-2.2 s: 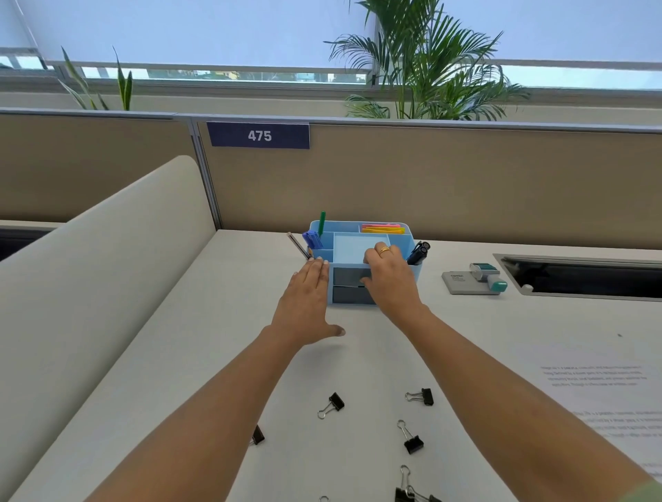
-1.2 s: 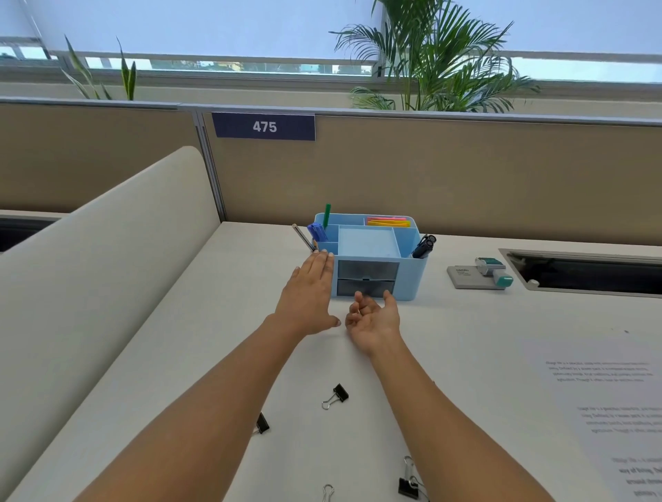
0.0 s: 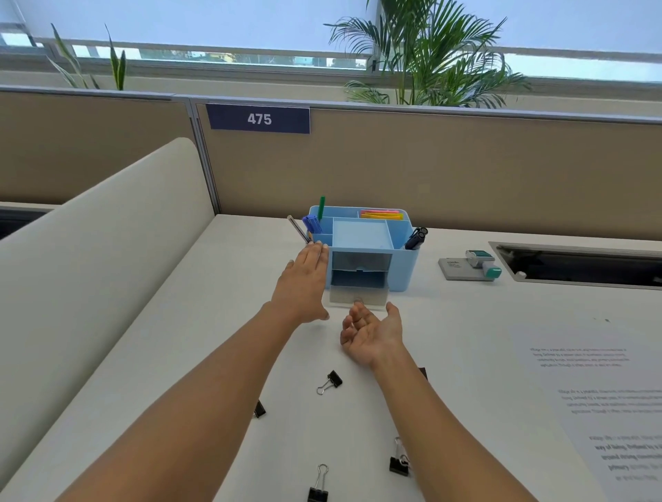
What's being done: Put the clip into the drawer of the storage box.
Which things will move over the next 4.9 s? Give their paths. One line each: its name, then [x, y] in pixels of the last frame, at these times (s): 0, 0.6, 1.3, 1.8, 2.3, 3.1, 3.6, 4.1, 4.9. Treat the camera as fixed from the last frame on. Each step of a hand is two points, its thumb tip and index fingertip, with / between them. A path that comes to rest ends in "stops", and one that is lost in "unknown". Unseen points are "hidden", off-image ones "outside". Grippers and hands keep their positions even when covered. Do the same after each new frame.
black binder clip: [259, 410] [259, 410] [257, 405] [266, 419] [279, 428] [303, 376] [346, 285] hidden hidden
black binder clip: [332, 381] [332, 381] [334, 403] [337, 447] hidden hidden hidden hidden hidden
black binder clip: [319, 492] [319, 492] [319, 492] [319, 492] [325, 458] [357, 395] [380, 285] [368, 288] hidden
left hand: [333, 308]/[324, 241] [334, 297]/[325, 244] [253, 410]/[253, 382] [269, 445]/[288, 408] [264, 433]/[287, 420] [317, 377]/[313, 365] [352, 272]/[327, 267] [347, 271]/[331, 266] [405, 406]/[401, 387]
right hand: [382, 301]/[348, 301] [362, 307]/[337, 317] [335, 407]/[322, 395] outside/[303, 437] [323, 469]/[311, 455] [347, 425]/[348, 405] [377, 291]/[379, 281] [367, 283]/[382, 265] [405, 363]/[396, 356]

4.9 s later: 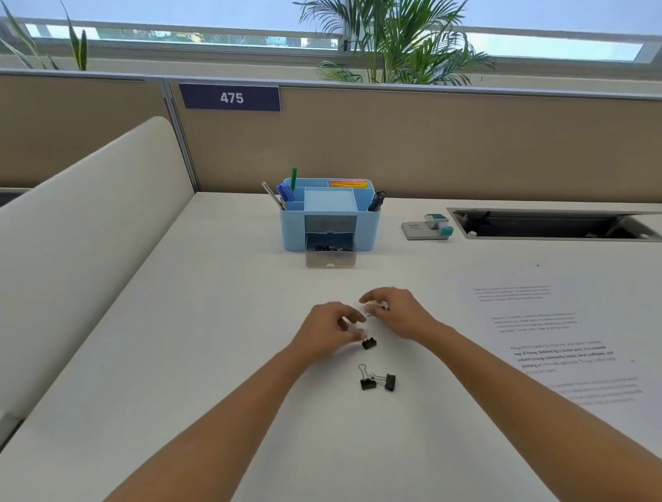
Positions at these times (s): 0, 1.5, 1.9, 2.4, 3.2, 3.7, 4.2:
black binder clip: [367, 382] [371, 362] hidden hidden hidden [316, 318] [313, 242]
black binder clip: [389, 382] hidden [396, 357] [398, 367] [387, 344] [379, 338] [351, 252]
left hand: [366, 333]/[364, 320] [344, 392]/[343, 387] [349, 370]/[355, 366] [338, 346]/[351, 357] [330, 344]/[336, 351] [318, 319]/[325, 313] [311, 235]/[297, 233]
right hand: [367, 302]/[361, 299] [397, 363]/[388, 361] [392, 358]/[384, 347] [386, 355]/[389, 356] [381, 339]/[379, 335] [372, 333]/[371, 330] [348, 249]/[345, 245]

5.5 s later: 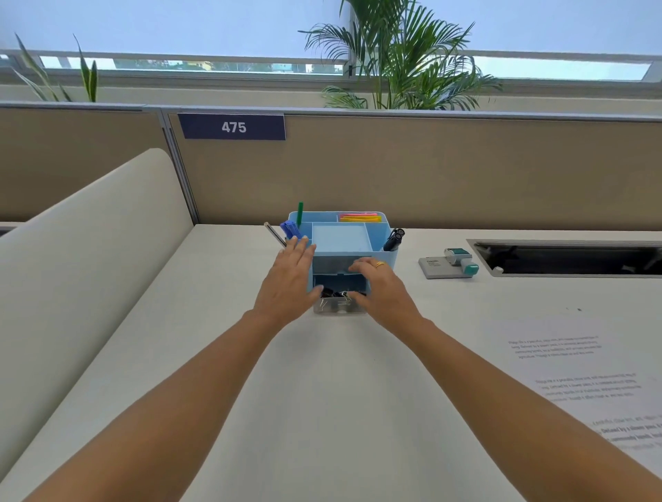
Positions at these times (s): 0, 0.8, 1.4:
small translucent drawer: [339, 303] [330, 292] [329, 283]
left hand: [323, 280]/[312, 238] [329, 308]/[309, 242] [330, 306]/[309, 243]

